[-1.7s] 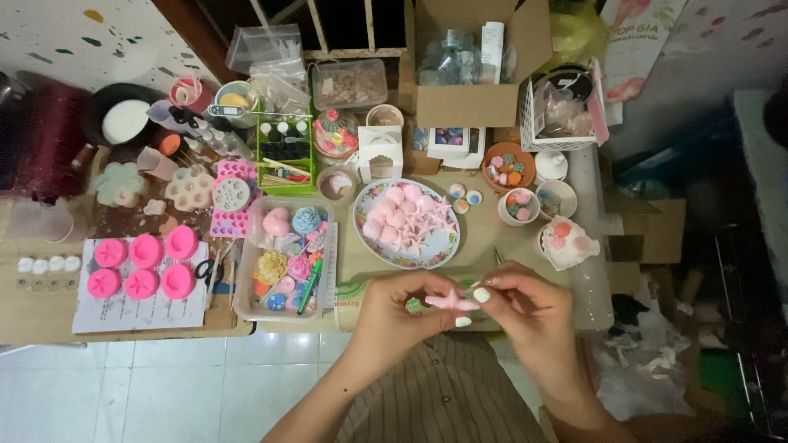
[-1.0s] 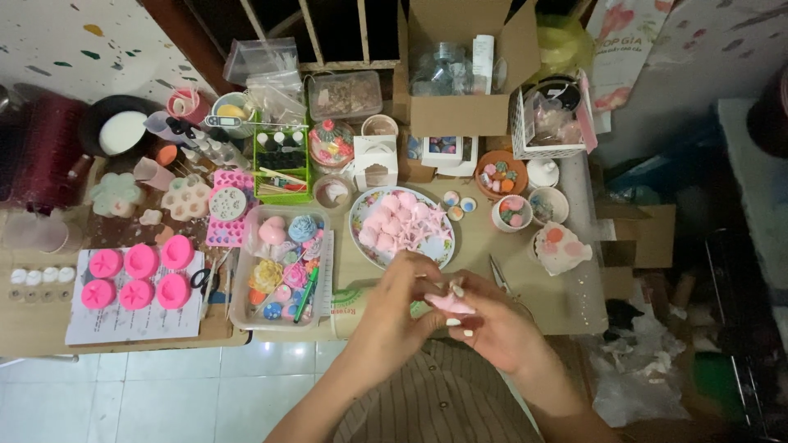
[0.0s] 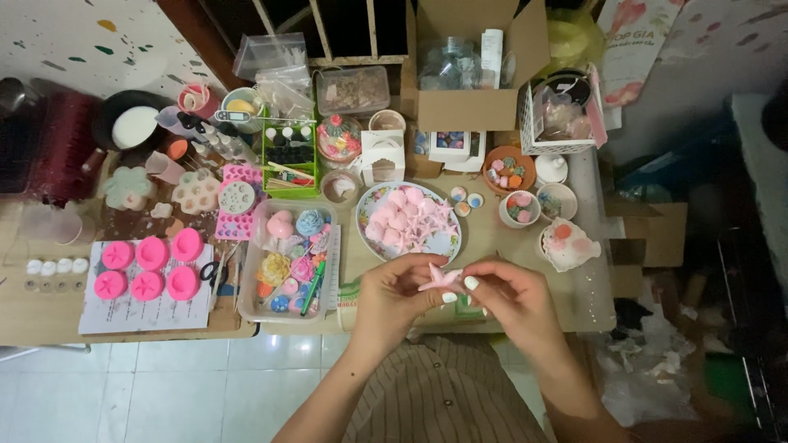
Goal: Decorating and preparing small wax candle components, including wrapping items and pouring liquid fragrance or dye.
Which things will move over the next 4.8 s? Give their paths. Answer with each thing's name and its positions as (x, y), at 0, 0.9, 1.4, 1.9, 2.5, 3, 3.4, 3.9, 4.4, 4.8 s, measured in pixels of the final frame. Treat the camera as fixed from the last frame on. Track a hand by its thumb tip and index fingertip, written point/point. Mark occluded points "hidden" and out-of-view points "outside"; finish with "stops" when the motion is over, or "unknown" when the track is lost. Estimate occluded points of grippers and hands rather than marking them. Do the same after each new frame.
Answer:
pink wax starfish: (441, 281) (447, 291) (448, 293) (444, 277) (413, 284) (407, 241) (399, 244) stops
roll of cling film: (431, 305) (431, 305) (431, 305) (431, 305) (431, 305) (431, 305) (431, 305) (388, 269) (381, 274) (389, 281)
left hand: (447, 292)/(444, 262) (446, 301)/(450, 276) (450, 306)/(452, 283) (448, 293)/(447, 272) (414, 292)/(408, 284) (372, 313)/(373, 307) (328, 327)/(330, 324) (336, 310)/(340, 308) (343, 301)/(338, 279) (348, 289)/(347, 288)
right hand: (475, 286)/(468, 276) (474, 290)/(468, 278) (467, 291)/(462, 284) (455, 281)/(443, 283) (434, 300)/(432, 295) (416, 255)/(415, 250) (434, 250)/(432, 243) (387, 295)/(386, 284) (389, 288)/(387, 284) (390, 285)/(391, 281)

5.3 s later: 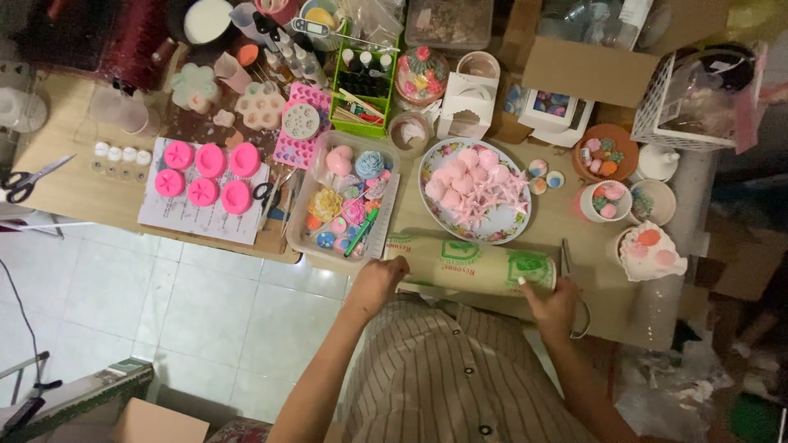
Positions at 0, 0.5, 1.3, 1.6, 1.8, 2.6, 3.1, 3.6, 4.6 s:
pink wax starfish: hidden hidden hidden hidden (478, 207) (411, 230) (412, 235) (409, 235) (421, 232)
left hand: (399, 276)/(401, 271) (418, 235)/(424, 225) (401, 221)/(416, 223) (398, 219)/(415, 222) (397, 215)/(414, 218) (401, 216)/(412, 219) (397, 218)/(415, 217) (399, 231)/(409, 222) (420, 243)/(420, 221)
right hand: (527, 281)/(544, 272) (533, 285)/(538, 291) (476, 224)/(487, 204) (481, 231)/(486, 223) (476, 221)/(477, 201) (424, 228)/(408, 217) (420, 232)/(418, 208) (411, 244)/(402, 227) (421, 239)/(418, 231)

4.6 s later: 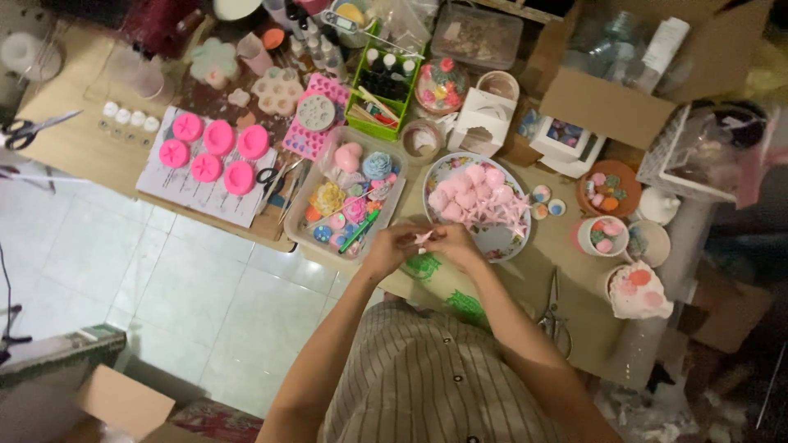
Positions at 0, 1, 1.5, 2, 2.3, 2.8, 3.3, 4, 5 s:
pink wax starfish: (424, 239) (433, 244) (438, 239) (435, 235) (431, 234) (432, 234) (450, 209) (523, 247) (584, 315)
large steel scissors: (553, 314) (563, 323) (475, 340) (434, 294) (473, 305) (450, 298) (415, 267) (567, 315) (665, 406)
left hand: (422, 249)/(425, 228) (427, 248)/(439, 244) (431, 248)/(440, 242) (429, 246)/(435, 241) (425, 244)/(439, 237) (425, 241)/(435, 241) (445, 212)/(455, 204) (512, 236)/(517, 230) (577, 304)/(591, 302)
right hand: (423, 245)/(421, 237) (543, 354)/(570, 343) (496, 347)/(456, 352) (458, 294)/(415, 301) (457, 319)/(484, 326) (451, 323)/(469, 306) (417, 296)/(435, 280) (549, 325)/(571, 335) (581, 336)/(591, 334)

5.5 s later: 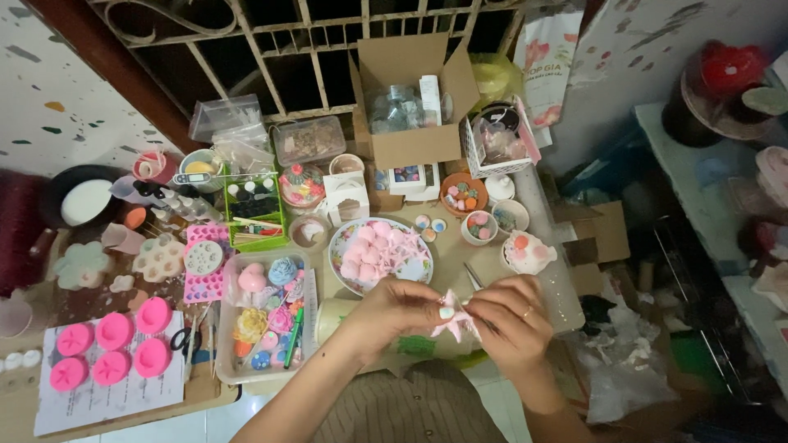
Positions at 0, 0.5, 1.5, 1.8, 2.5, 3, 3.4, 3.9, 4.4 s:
pink wax starfish: (454, 317) (455, 352) (446, 339) (438, 332) (434, 381) (441, 366) (444, 359) (442, 339) (448, 341)
left hand: (442, 313)/(448, 309) (449, 348)/(458, 343) (445, 348)/(447, 337) (438, 339)/(421, 308) (424, 385)/(427, 349) (438, 377)/(441, 359) (441, 367)/(444, 349) (445, 349)/(428, 310) (456, 353)/(451, 289)
right hand: (462, 308)/(472, 302) (473, 325)/(506, 314) (464, 337)/(454, 319) (448, 332)/(441, 326) (434, 363)/(442, 346) (459, 362)/(463, 359) (460, 340)/(460, 344) (444, 331)/(429, 333) (464, 349)/(462, 336)

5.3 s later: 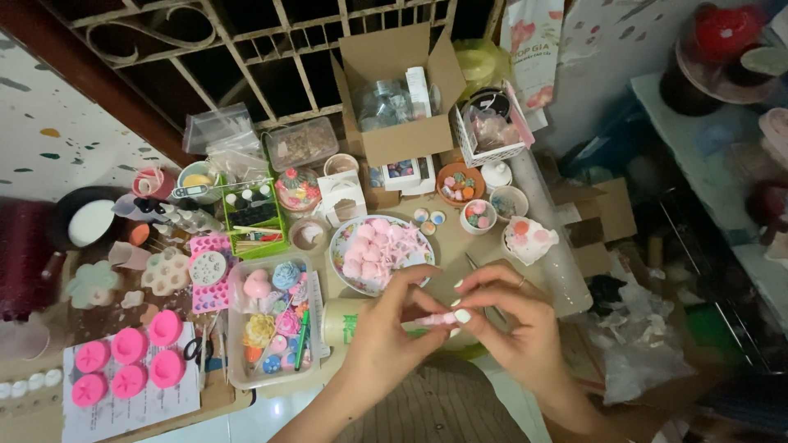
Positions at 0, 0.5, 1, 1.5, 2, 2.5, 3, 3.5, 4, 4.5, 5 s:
pink wax starfish: (436, 320) (439, 316) (423, 307) (364, 276) hidden hidden hidden hidden hidden hidden hidden
roll of cling film: (363, 322) (363, 322) (363, 322) (363, 322) (363, 322) (363, 322) (363, 322) (363, 322) (380, 296) (389, 309) (404, 310)
left hand: (448, 332)/(435, 272) (442, 327)/(446, 285) (427, 315)/(427, 298) (362, 284)/(358, 277) (410, 271)/(402, 265) (402, 259)/(396, 242) (405, 258)/(406, 252) (376, 253)/(375, 248) (323, 331)/(313, 323) (337, 357)/(322, 333) (371, 337)/(353, 310)
right hand: (462, 316)/(463, 306) (461, 303)/(451, 285) (431, 305)/(421, 309) (512, 345)/(510, 346) (502, 363)/(502, 363) (511, 357)/(512, 357) (508, 357)/(509, 357) (496, 341)/(496, 342) (474, 330)/(472, 325) (470, 339)/(477, 315) (466, 314)/(463, 310)

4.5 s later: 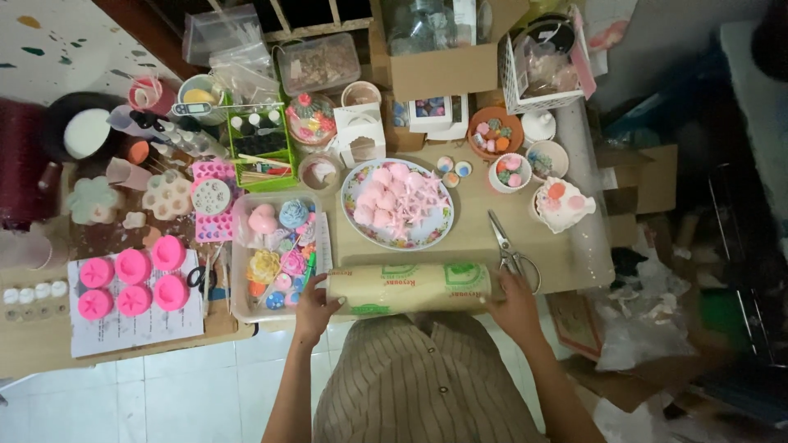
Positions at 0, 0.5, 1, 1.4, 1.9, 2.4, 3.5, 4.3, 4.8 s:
roll of cling film: (409, 288) (420, 288) (396, 277) (388, 280) (383, 272) (388, 280) (414, 275) stops
pink wax seashell: hidden hidden hidden hidden hidden (418, 199) (465, 261) stops
left hand: (341, 301)/(327, 276) (377, 288)/(361, 258) (459, 279)/(467, 272) (465, 286)/(463, 285) (457, 279)/(453, 279) (458, 293)/(460, 290) (475, 248)/(483, 249) (469, 241)/(477, 238) (460, 238)/(467, 232)
right hand: (480, 300)/(491, 276) (480, 275)/(478, 271) (471, 267)/(470, 259) (369, 197)/(357, 171) (363, 197)/(351, 176) (415, 210)/(414, 198) (484, 264)/(473, 254) (466, 275)/(482, 235) (461, 273)/(462, 257)

